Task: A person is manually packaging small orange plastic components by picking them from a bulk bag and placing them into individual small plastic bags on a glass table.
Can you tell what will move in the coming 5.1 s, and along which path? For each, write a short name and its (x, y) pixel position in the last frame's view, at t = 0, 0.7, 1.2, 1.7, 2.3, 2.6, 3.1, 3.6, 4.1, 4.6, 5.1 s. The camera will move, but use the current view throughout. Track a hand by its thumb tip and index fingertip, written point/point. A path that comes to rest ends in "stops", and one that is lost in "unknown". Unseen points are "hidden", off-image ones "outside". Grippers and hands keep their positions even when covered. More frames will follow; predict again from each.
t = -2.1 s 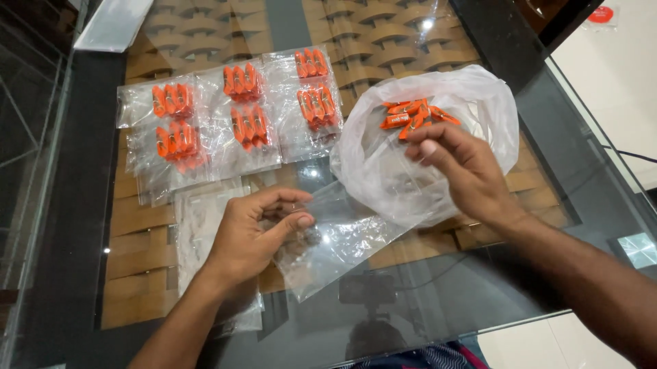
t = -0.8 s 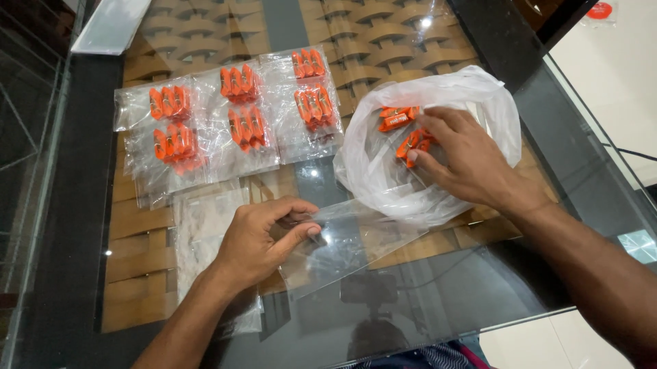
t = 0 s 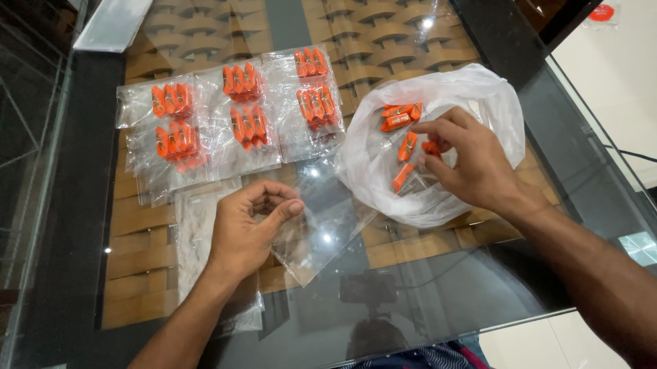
small clear plastic bag: (323, 220) (324, 220) (322, 218) (321, 214) (325, 209) (325, 207) (334, 158) (335, 189) (331, 184) (327, 183) (330, 198)
orange clothespin: (432, 149) (421, 148) (424, 155) (410, 159) (385, 190) (379, 199) (404, 161) (349, 213) (334, 208) (335, 213) (323, 218)
left hand: (303, 200)/(298, 195) (306, 205)/(300, 199) (303, 201)/(296, 194) (301, 197)/(290, 187) (294, 191)/(282, 184) (292, 193)/(279, 181) (280, 196)/(290, 158) (335, 221)/(333, 199) (328, 215)/(324, 196) (337, 220)/(333, 195) (346, 233)/(341, 207)
right hand: (423, 159)/(415, 131) (418, 157)/(422, 138) (420, 159)/(421, 145) (416, 164)/(412, 148) (406, 183)/(387, 170) (403, 230)/(383, 176) (416, 164)/(410, 144) (371, 224)/(359, 198) (370, 247)/(352, 207) (366, 244)/(347, 218) (363, 262)/(340, 222)

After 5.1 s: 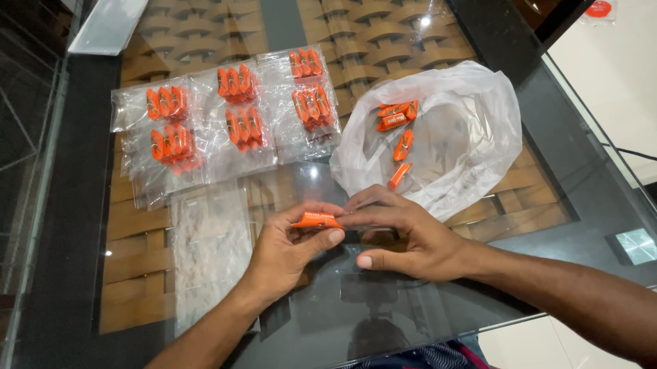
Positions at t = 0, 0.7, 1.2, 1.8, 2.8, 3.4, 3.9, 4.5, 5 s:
small clear plastic bag: (326, 200) (321, 189) (331, 190) (339, 193) (344, 193) (353, 191) (354, 186) (355, 178) (347, 177)
orange clothespin: (318, 220) (324, 216) (335, 214) (326, 215) (332, 223) (336, 222) (338, 218) (317, 211) (305, 207)
left hand: (342, 234)/(337, 208) (301, 206)/(323, 193) (324, 214)/(321, 196) (320, 216)/(322, 191) (328, 222)/(327, 203) (339, 230)/(334, 202) (324, 217)/(331, 201) (306, 204)/(315, 191) (301, 204)/(301, 195)
right hand: (359, 263)/(336, 224) (377, 222)/(350, 210) (366, 239)/(348, 207) (371, 235)/(348, 208) (363, 243)/(350, 214) (361, 237)/(359, 214) (364, 216)/(362, 207) (380, 208)/(375, 191) (385, 206)/(381, 189)

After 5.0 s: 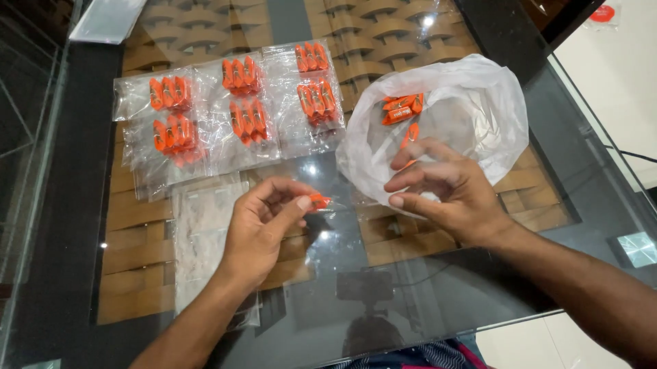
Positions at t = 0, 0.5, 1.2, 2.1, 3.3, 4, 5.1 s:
small clear plastic bag: (354, 172) (349, 172) (334, 157) (329, 156) (317, 149) (325, 156) (328, 155)
orange clothespin: (311, 202) (306, 204) (292, 193) (288, 188) (275, 183) (278, 186) (268, 181)
orange clothespin: (407, 167) (407, 167) (407, 167) (447, 133) (450, 142) (416, 152) (390, 174)
left hand: (308, 198)/(307, 190) (302, 195)/(303, 193) (295, 190)/(293, 179) (295, 191)/(287, 171) (279, 181)/(273, 167) (274, 182)/(276, 171) (264, 174)/(262, 161)
right hand: (392, 202)/(388, 185) (404, 186)/(402, 179) (425, 152)/(421, 138) (439, 141)/(441, 121) (445, 146)/(447, 132) (428, 151)/(424, 135) (411, 174)/(400, 172)

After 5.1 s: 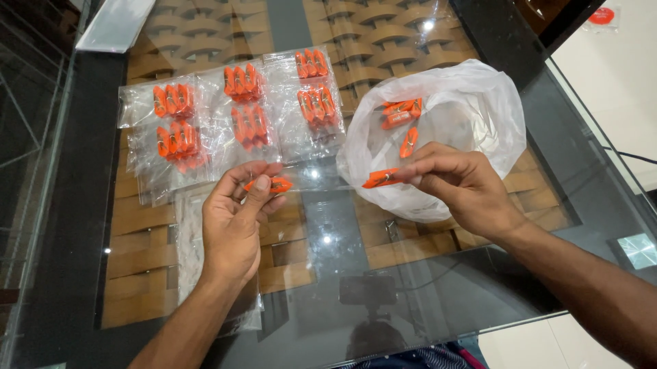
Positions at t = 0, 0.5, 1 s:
small clear plastic bag: (326, 159) (337, 170) (343, 178)
orange clothespin: (268, 184) (285, 192) (295, 201)
orange clothespin: (386, 177) (346, 181) (337, 191)
left hand: (264, 178)/(262, 166) (283, 186)/(281, 166) (310, 201)/(301, 172)
right hand: (409, 177)/(397, 175) (412, 244)/(370, 186) (404, 260)/(366, 199)

